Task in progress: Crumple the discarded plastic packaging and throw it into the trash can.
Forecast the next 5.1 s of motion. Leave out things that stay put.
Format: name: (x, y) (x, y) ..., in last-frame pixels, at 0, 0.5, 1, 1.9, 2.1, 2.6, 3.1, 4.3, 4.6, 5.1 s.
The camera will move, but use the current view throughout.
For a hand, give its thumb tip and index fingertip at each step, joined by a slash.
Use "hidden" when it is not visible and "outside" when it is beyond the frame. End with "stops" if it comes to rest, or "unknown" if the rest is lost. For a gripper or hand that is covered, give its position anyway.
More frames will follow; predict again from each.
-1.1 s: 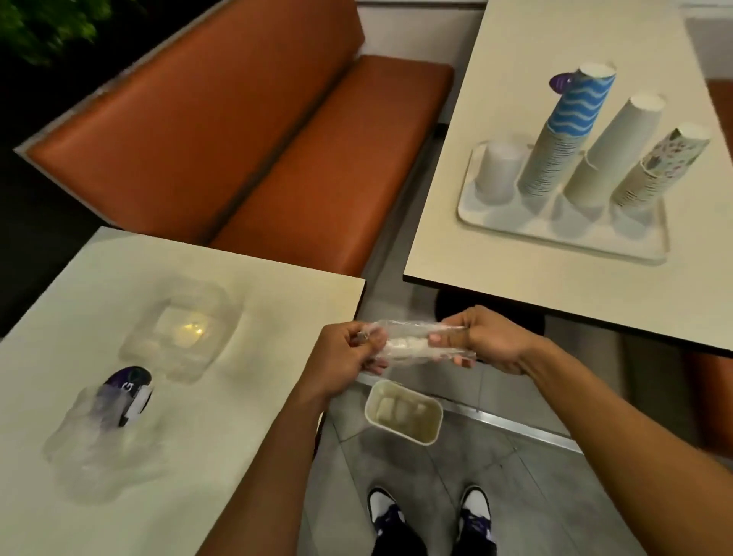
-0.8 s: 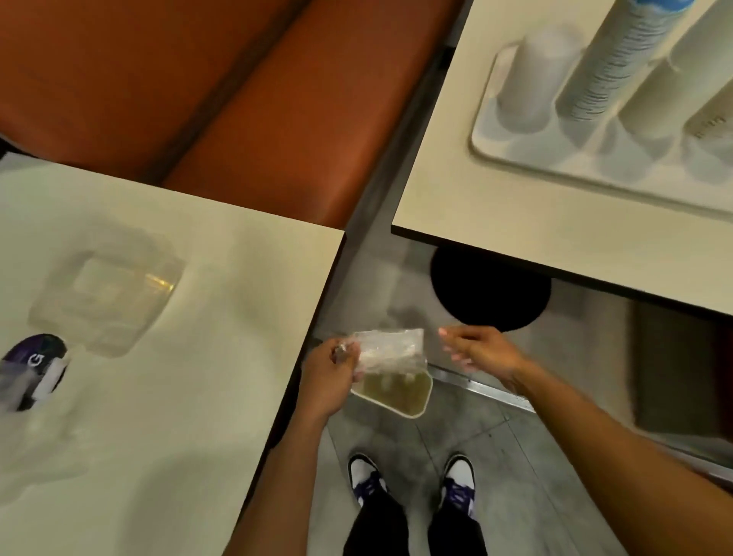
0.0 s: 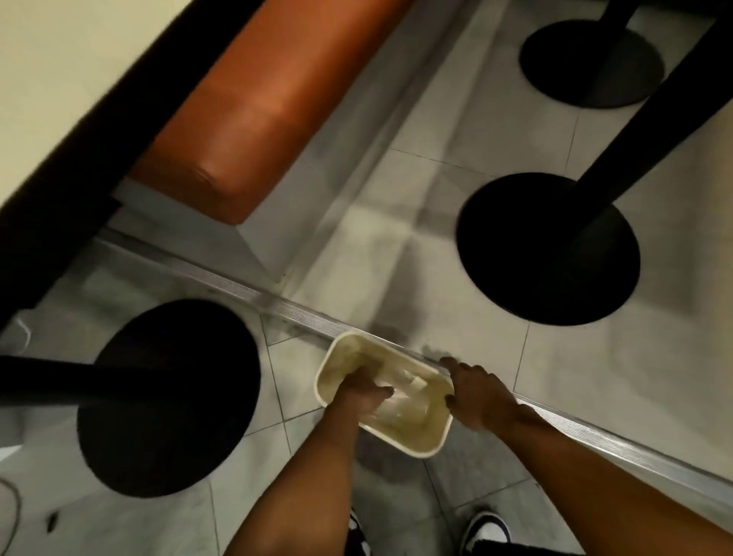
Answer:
left hand: (393, 389)/(367, 370) (392, 313)/(395, 289) unknown
right hand: (450, 396)/(444, 357) (449, 281)/(405, 230) unknown

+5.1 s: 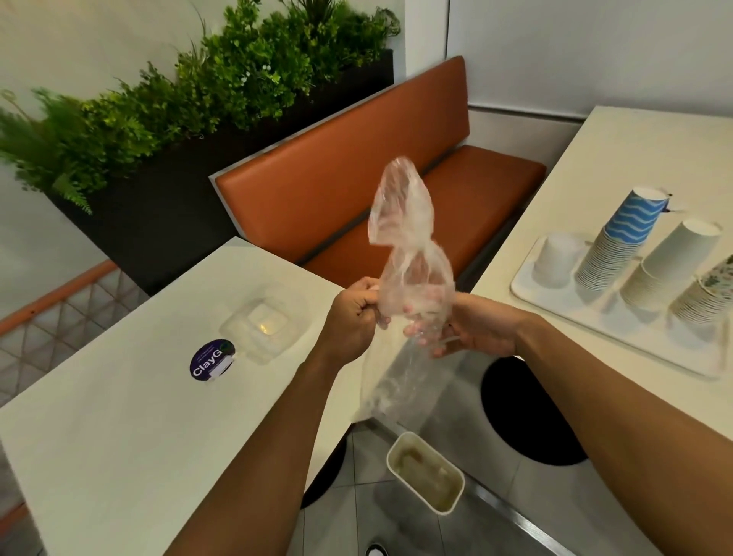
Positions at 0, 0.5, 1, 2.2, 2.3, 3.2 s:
long knotted clear plastic bag: (410, 296) (422, 318) (415, 319) (438, 420) (427, 421) (425, 474)
left hand: (378, 304)/(399, 305) (416, 306)/(412, 298) (400, 317)/(406, 307) (424, 418)/(421, 410) (412, 425)/(410, 418) (419, 463)/(417, 444)
right hand: (424, 294)/(406, 314) (427, 274)/(418, 284) (430, 317)/(416, 302) (447, 393)/(447, 409) (459, 409)/(457, 416) (428, 491)/(430, 479)

